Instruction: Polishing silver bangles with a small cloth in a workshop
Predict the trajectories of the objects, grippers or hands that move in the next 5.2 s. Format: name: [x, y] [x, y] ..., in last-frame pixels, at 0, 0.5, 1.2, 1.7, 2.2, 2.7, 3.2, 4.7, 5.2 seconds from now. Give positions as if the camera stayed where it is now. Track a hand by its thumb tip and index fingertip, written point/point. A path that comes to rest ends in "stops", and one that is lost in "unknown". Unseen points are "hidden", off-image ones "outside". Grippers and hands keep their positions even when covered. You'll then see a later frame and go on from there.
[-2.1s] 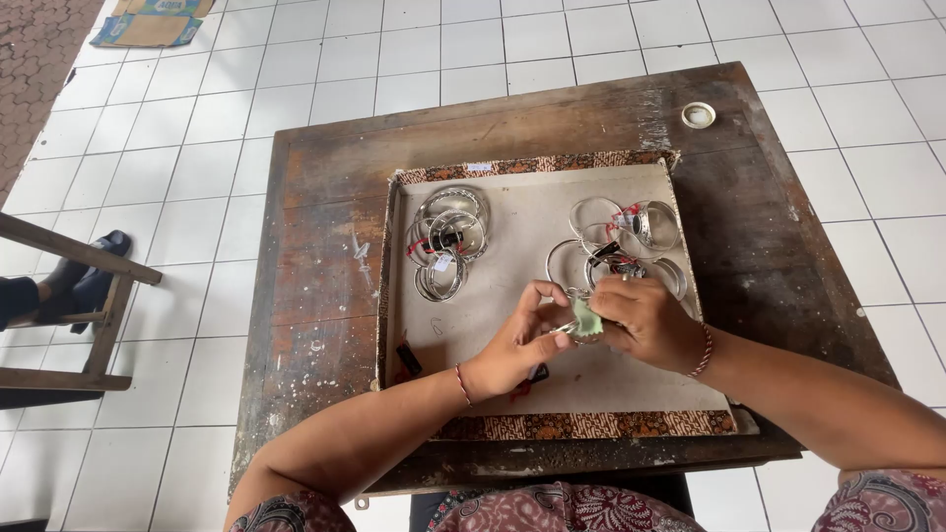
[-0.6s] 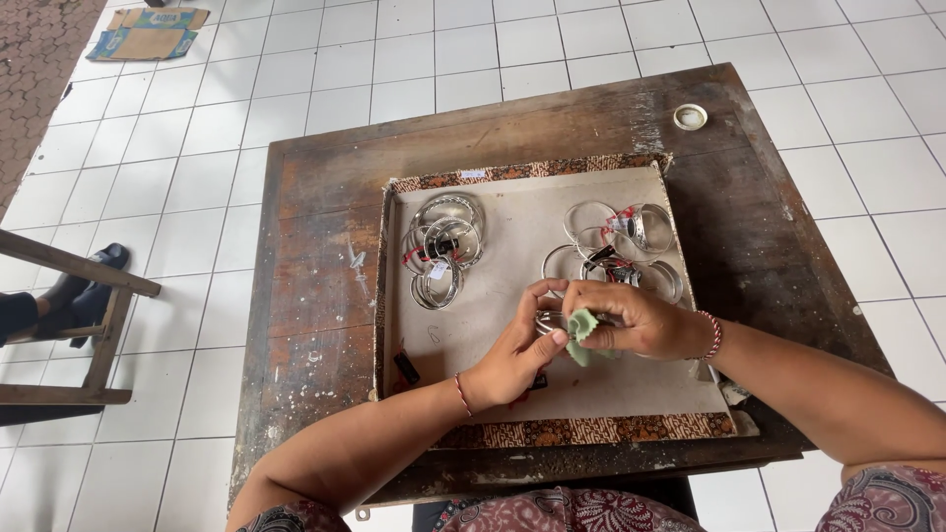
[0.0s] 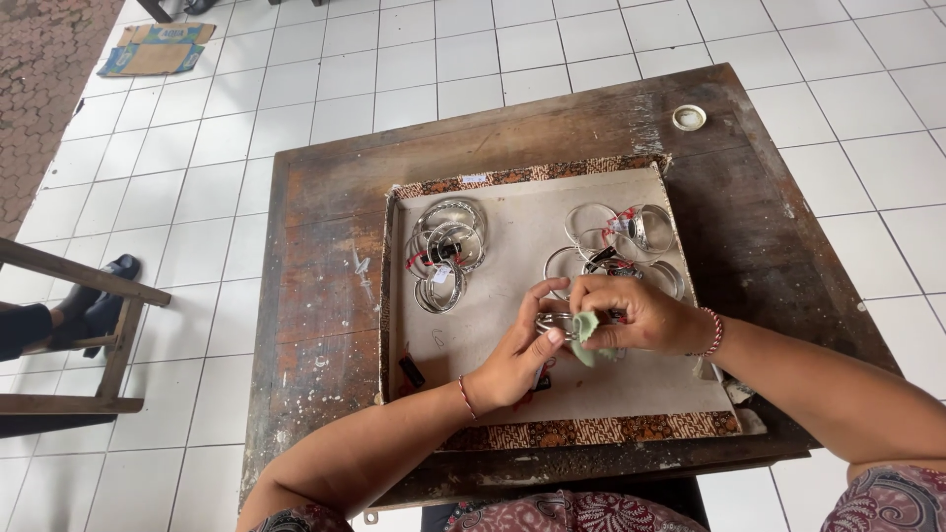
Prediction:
left hand: [559, 332]/[565, 283] [563, 333]/[571, 284] [566, 337]/[574, 288] [564, 340]/[570, 290] [566, 343]/[570, 290] [562, 343]/[568, 293] [549, 331]/[566, 288] [546, 313]/[570, 290] [548, 307]/[570, 300]
right hand: [578, 340]/[590, 339] [582, 339]/[591, 337] [579, 348]/[581, 343] [577, 350]/[591, 346] [580, 356]/[583, 351] [577, 352]/[566, 341] [577, 338]/[574, 330] [580, 340]/[566, 336] [577, 335]/[574, 336]

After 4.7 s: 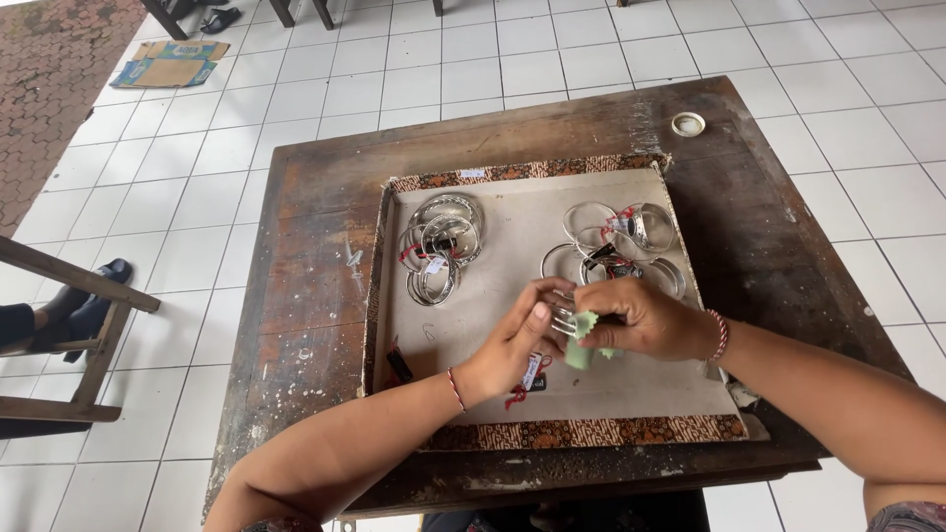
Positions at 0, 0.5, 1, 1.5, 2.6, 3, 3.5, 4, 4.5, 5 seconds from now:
silver bangle with tags: [563, 319] [559, 321] [562, 328] [571, 336] [580, 320] [573, 321] [569, 336] [558, 329] [563, 337] [569, 335]
small green polishing cloth: [582, 337] [572, 334] [586, 342] [586, 348] [597, 304] [596, 318] [591, 341] [590, 348] [584, 350] [594, 339]
left hand: [544, 304]/[570, 285] [546, 299]/[569, 297] [561, 318]/[567, 320] [562, 320]/[576, 320] [554, 308]/[558, 344] [550, 314]/[556, 345] [557, 324]/[568, 334] [550, 323]/[569, 331] [563, 331]/[562, 346] [561, 326]/[571, 341]
right hand: [580, 336]/[565, 333] [577, 331]/[573, 333] [586, 336]/[576, 335] [588, 343]/[578, 342] [622, 309]/[592, 299] [607, 305]/[596, 300] [596, 329]/[604, 331] [595, 330]/[592, 337] stops

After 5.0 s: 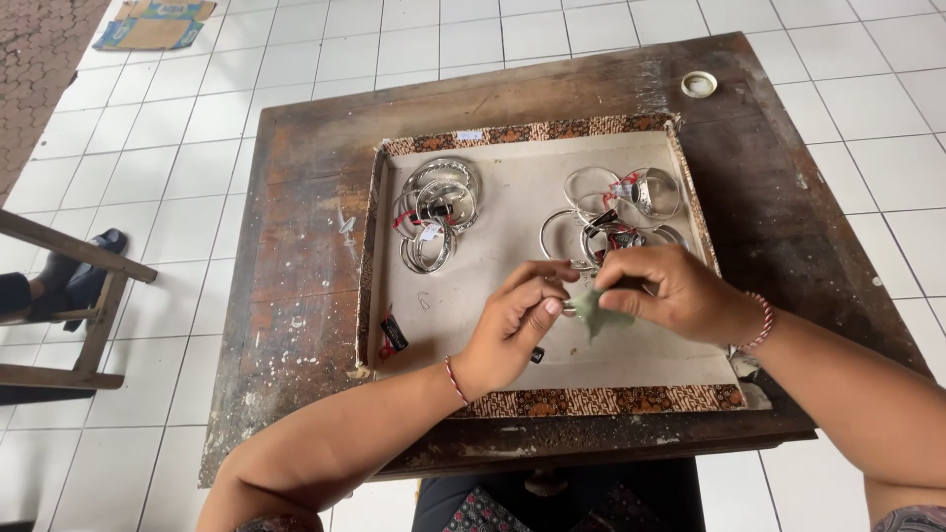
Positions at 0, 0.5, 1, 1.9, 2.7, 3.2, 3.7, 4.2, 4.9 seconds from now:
silver bangle with tags: [568, 306] [570, 311] [568, 308] [555, 292] [576, 299] [574, 299] [569, 284] [556, 277] [560, 285]
small green polishing cloth: [593, 310] [599, 315] [594, 313] [592, 310] [583, 284] [576, 281] [591, 269] [587, 300] [576, 313]
left hand: [559, 296]/[569, 312] [562, 301]/[573, 301] [554, 295]/[561, 301] [534, 281]/[552, 291] [565, 315]/[571, 326] [564, 309]/[568, 327] [558, 294]/[569, 310] [541, 286]/[557, 261] [566, 317]/[559, 241]
right hand: [598, 300]/[595, 304] [601, 301]/[602, 308] [592, 295]/[601, 305] [597, 302]/[594, 300] [595, 288]/[591, 269] [592, 283]/[587, 269] [598, 268]/[591, 255] [600, 300]/[605, 304] [580, 325]/[602, 324]

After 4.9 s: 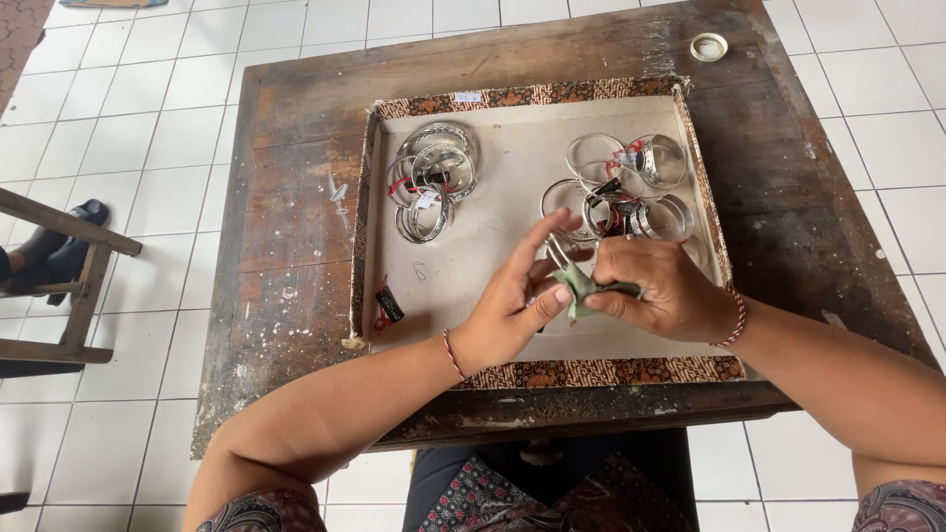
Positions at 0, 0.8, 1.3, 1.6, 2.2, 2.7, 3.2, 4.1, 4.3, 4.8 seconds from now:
silver bangle with tags: [562, 257] [561, 245] [574, 248] [580, 257] [558, 263] [553, 274] [558, 275] [552, 270] [558, 269] [557, 278]
left hand: [569, 290]/[563, 211] [581, 304]/[582, 230] [600, 323]/[605, 243] [588, 325]/[588, 228] [540, 267]/[555, 255] [559, 280]/[557, 268] [546, 274]/[560, 238] [543, 269]/[559, 238] [553, 275]/[558, 248] [572, 290]/[568, 261]
right hand: [582, 298]/[604, 298] [586, 279]/[599, 283] [582, 279]/[581, 275] [590, 283]/[589, 283] [590, 283]/[588, 298] [584, 295]/[579, 298] [586, 294]/[578, 296] [577, 289]/[580, 295] [578, 289]/[591, 291] [585, 289]/[590, 293]

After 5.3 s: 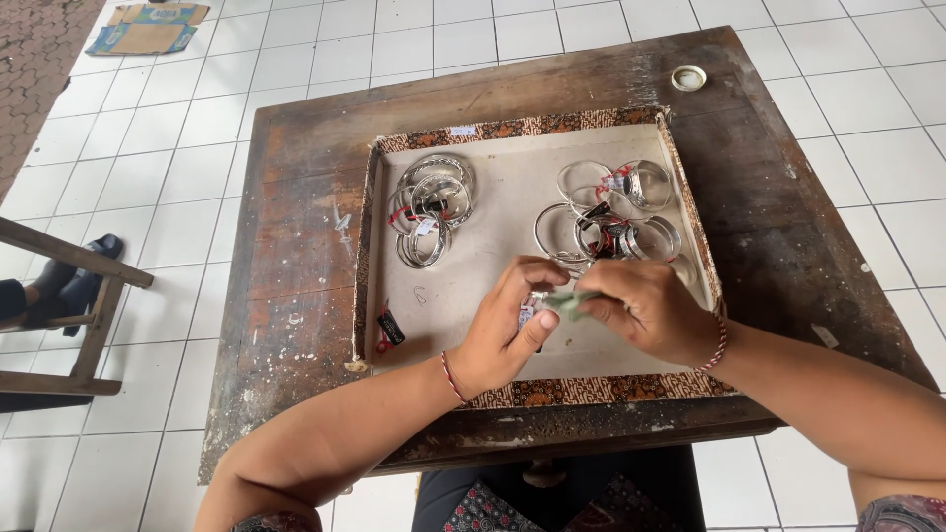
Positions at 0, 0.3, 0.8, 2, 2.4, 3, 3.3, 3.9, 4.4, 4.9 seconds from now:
silver bangle with tags: [548, 299] [568, 297] [575, 316] [574, 319] [576, 315] [576, 324] [572, 318] [572, 319] [578, 324] [576, 325]
small green polishing cloth: [569, 303] [581, 276] [572, 281] [579, 285] [582, 283] [587, 302] [584, 280] [581, 287] [582, 288] [594, 290]
left hand: [550, 313]/[561, 277] [537, 303]/[572, 301] [562, 335]/[569, 308] [580, 360]/[559, 291] [577, 353]/[564, 274] [585, 374]/[581, 273] [584, 370]/[575, 265] [590, 370]/[572, 265] [591, 365]/[578, 270] [595, 374]/[580, 272]
right hand: [576, 297]/[575, 298] [594, 272]/[582, 255] [588, 275]/[569, 258] [579, 277]/[582, 268] [578, 279]/[588, 267] [581, 287]/[586, 274] [572, 287]/[585, 274] [570, 293]/[573, 273] [564, 290]/[567, 284] [577, 293]/[590, 275]

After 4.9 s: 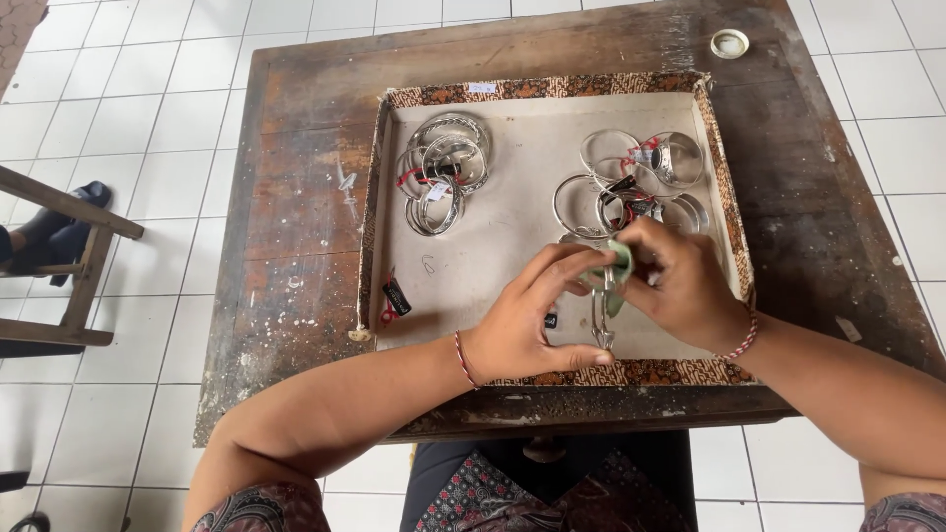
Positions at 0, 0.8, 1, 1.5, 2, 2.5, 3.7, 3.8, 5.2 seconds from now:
silver bangle with tags: [602, 309] [603, 298] [605, 300] [604, 304] [608, 304] [613, 299] [599, 264] [599, 271] [601, 281]
small green polishing cloth: [616, 270] [599, 270] [620, 259] [615, 263] [612, 262] [614, 256] [591, 222] [598, 230] [586, 236]
left hand: [618, 361]/[610, 252] [614, 349]/[604, 246] [615, 354]/[607, 248] [616, 354]/[610, 247] [612, 357]/[613, 251] [614, 349]/[604, 254] [609, 308]/[589, 214] [610, 315]/[594, 218] [606, 333]/[601, 238]
right hand: [598, 272]/[614, 255] [592, 279]/[601, 268] [605, 265]/[625, 255] [603, 268]/[621, 254] [598, 271]/[614, 251] [595, 249]/[620, 249] [588, 238]/[594, 208] [593, 234]/[598, 218] [592, 248]/[599, 250]

